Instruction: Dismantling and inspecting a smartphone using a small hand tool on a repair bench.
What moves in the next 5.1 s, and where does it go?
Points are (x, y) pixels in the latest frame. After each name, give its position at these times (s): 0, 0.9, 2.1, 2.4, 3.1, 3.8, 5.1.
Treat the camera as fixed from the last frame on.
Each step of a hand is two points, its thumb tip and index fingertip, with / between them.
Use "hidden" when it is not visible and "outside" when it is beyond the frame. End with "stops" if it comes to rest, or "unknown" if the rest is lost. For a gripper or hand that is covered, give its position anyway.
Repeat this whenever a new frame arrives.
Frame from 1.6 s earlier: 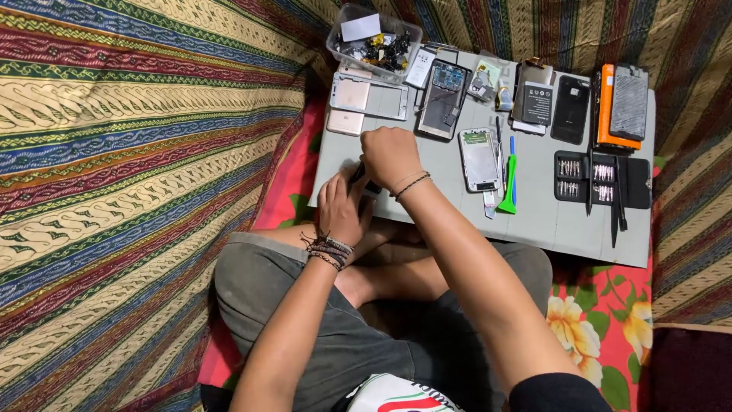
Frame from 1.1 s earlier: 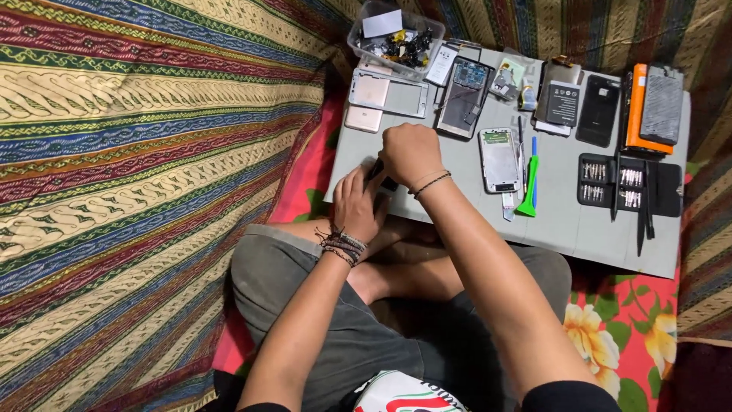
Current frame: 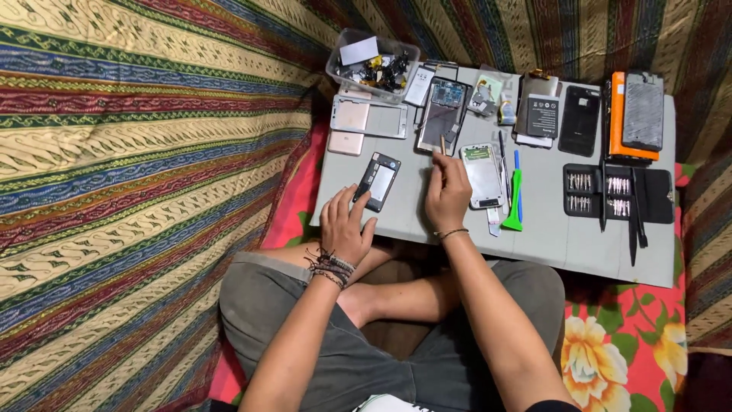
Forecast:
left hand: (376, 217)/(369, 192) (377, 216)/(370, 192) (377, 216)/(371, 192) (377, 215)/(371, 191) (378, 216)/(371, 192) (379, 215)/(371, 191) (443, 127)/(445, 127)

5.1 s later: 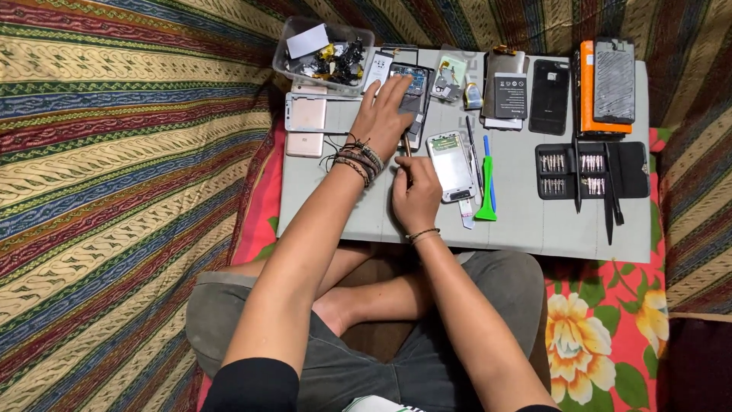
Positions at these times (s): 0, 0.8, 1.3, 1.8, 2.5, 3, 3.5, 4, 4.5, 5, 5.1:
small gold precision screwdriver: (408, 153) (417, 151) (416, 152) (407, 162) (349, 200) (353, 203) (353, 202) (355, 202) (358, 202) (374, 191) (369, 180)
left hand: (404, 119)/(406, 118) (397, 118)/(397, 121) (400, 122)/(400, 116) (330, 159)/(337, 170) (317, 198)/(315, 198) (322, 202)/(320, 199) (320, 201)/(322, 200) (321, 202)/(322, 201) (326, 202)/(327, 202) (332, 207)/(313, 179) (347, 216)/(313, 176)
right hand: (403, 169)/(395, 163) (408, 172)/(406, 161) (407, 172)/(405, 161) (410, 172)/(408, 154) (358, 205)/(351, 195) (358, 206)/(351, 197) (360, 205)/(353, 196) (361, 203)/(353, 196) (356, 202)/(358, 190) (373, 191)/(377, 184) (369, 182)/(370, 176)

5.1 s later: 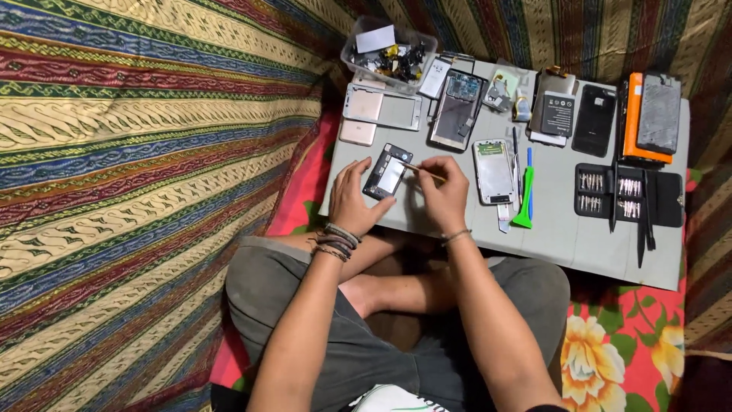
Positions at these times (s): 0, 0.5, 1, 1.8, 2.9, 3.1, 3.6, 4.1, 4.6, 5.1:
small gold precision screwdriver: (422, 171) (408, 160) hidden hidden hidden hidden hidden hidden hidden hidden
left hand: (394, 202)/(369, 160) (394, 204)/(375, 160) (386, 205)/(374, 170) (382, 209)/(368, 181) (384, 205)/(369, 177) (380, 207)/(369, 179) stops
right hand: (422, 172)/(424, 167) (410, 158)/(410, 149) (397, 145)/(392, 138) (398, 137)/(400, 135) (400, 146)/(402, 135) (400, 141)/(399, 136) (402, 138)/(399, 137) (401, 142)/(401, 134) (400, 140)/(399, 134) (394, 134)/(390, 127)

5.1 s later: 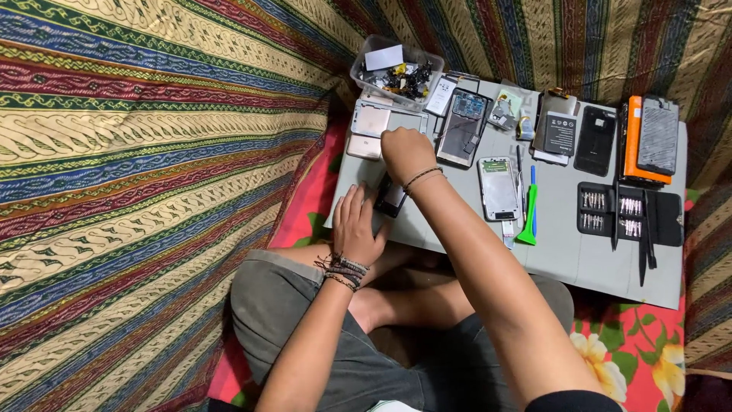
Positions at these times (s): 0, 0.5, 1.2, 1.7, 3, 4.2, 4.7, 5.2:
small gold precision screwdriver: hidden hidden hidden hidden hidden (465, 173) (463, 173) (418, 187)
left hand: (385, 225)/(373, 199) (385, 225)/(374, 197) (387, 224)/(373, 199) (389, 223)/(374, 196) (388, 223)/(373, 196) (392, 219)/(376, 189) (391, 220)/(376, 190) (383, 182)/(376, 173)
right hand: (399, 150)/(395, 144) (402, 153)/(400, 147) (402, 154)/(399, 152) (401, 156)/(402, 155) (405, 159)/(402, 158) (461, 186)/(457, 173) (461, 187)/(456, 175) (422, 200)/(412, 190)

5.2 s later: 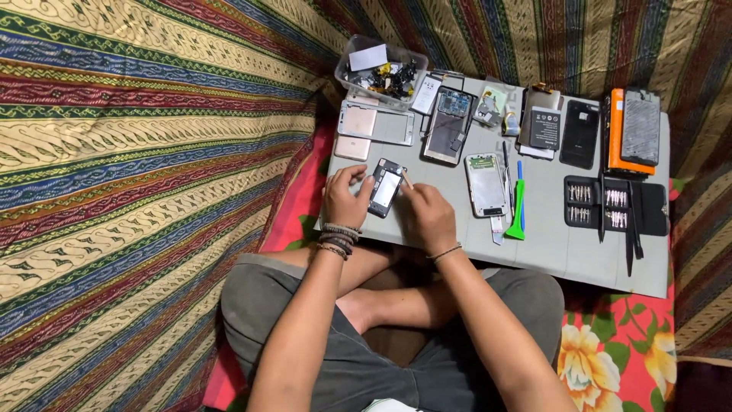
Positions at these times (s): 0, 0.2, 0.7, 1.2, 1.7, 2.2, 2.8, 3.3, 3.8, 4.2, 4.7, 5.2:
small gold precision screwdriver: (407, 183) (400, 188) (397, 189) (398, 188) (396, 188) (390, 191) (390, 193) (389, 192) (398, 184) stops
left hand: (373, 179)/(366, 171) (372, 179)/(368, 180) (373, 180)/(371, 184) (370, 180)/(370, 181) (367, 182)/(369, 178) (373, 179)/(373, 179) (375, 177)/(374, 180) (374, 177)/(374, 182) (364, 175)/(365, 185) (366, 177)/(365, 181) (369, 178)/(367, 181) (363, 173)/(370, 177)
right hand: (412, 196)/(401, 186) (403, 200)/(392, 191) (401, 199)/(391, 192) (401, 199)/(391, 192) (399, 201)/(390, 192) (394, 204)/(387, 197) (392, 205)/(384, 197) (392, 206)/(383, 198) (402, 195)/(396, 183) (398, 189)/(398, 178) (401, 185)/(400, 178) (399, 191)/(398, 183)

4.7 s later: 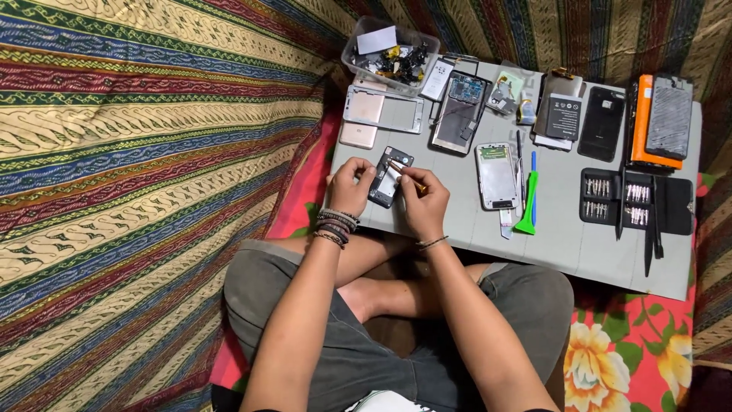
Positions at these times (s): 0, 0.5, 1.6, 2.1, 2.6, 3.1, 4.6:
small gold precision screwdriver: (407, 176) (403, 179) (393, 174) stops
left hand: (373, 169)/(371, 172) (367, 164)/(375, 168) (372, 159)/(379, 160) stops

